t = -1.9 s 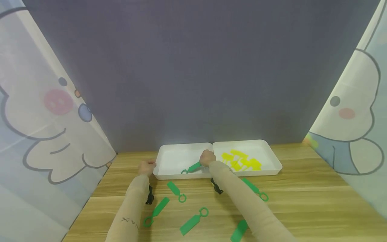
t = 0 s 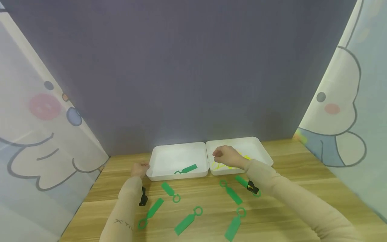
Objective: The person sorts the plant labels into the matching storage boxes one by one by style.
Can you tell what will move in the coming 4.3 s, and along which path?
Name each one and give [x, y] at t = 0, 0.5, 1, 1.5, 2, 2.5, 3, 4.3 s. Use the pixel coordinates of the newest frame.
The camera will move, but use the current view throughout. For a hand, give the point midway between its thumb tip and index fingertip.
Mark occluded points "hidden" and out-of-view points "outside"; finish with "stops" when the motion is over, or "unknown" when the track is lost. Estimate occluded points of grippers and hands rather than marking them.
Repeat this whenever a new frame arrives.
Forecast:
green plant label with ring: [245, 184] [245, 184] [245, 184] [245, 183] [245, 183] [244, 184] [243, 184] [232, 166]
right hand: [215, 160] [233, 171] [246, 182] [247, 190] [244, 192] [246, 193] [245, 192] [231, 172]

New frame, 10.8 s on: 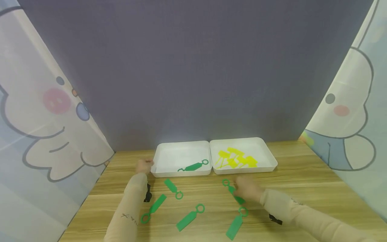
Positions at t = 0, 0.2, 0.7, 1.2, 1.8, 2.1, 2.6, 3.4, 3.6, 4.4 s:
green plant label with ring: [234, 192] [234, 192] [233, 192] [232, 191] [232, 191] [232, 190] [231, 189] [217, 166] [213, 162] [196, 152]
right hand: [236, 197] [235, 200] [235, 202] [235, 201] [236, 200] [237, 200] [235, 198] [219, 171] [214, 167] [197, 156]

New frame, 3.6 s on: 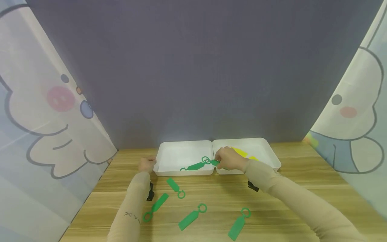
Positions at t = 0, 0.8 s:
green plant label with ring: [216, 163] [198, 152]
right hand: [217, 168] [199, 156]

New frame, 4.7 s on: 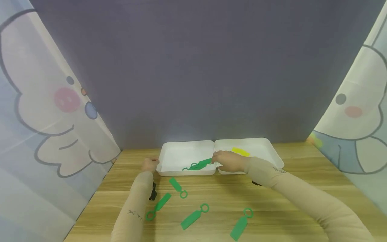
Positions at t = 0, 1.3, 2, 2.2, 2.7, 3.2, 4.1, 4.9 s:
green plant label with ring: [241, 225] [241, 224] [241, 226] [241, 226] [241, 226] [240, 223] [219, 179] [203, 163]
right hand: [216, 170] [241, 232] [242, 235] [242, 235] [243, 235] [242, 231] [220, 184] [206, 167]

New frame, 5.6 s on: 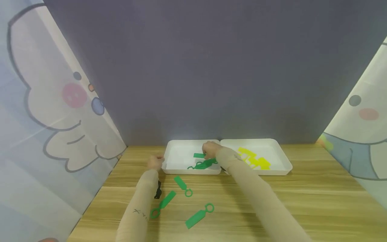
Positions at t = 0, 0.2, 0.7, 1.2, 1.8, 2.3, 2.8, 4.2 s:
right hand: [204, 159] [206, 159] [203, 158] [202, 157] [202, 157] [199, 158] [196, 161] [194, 230]

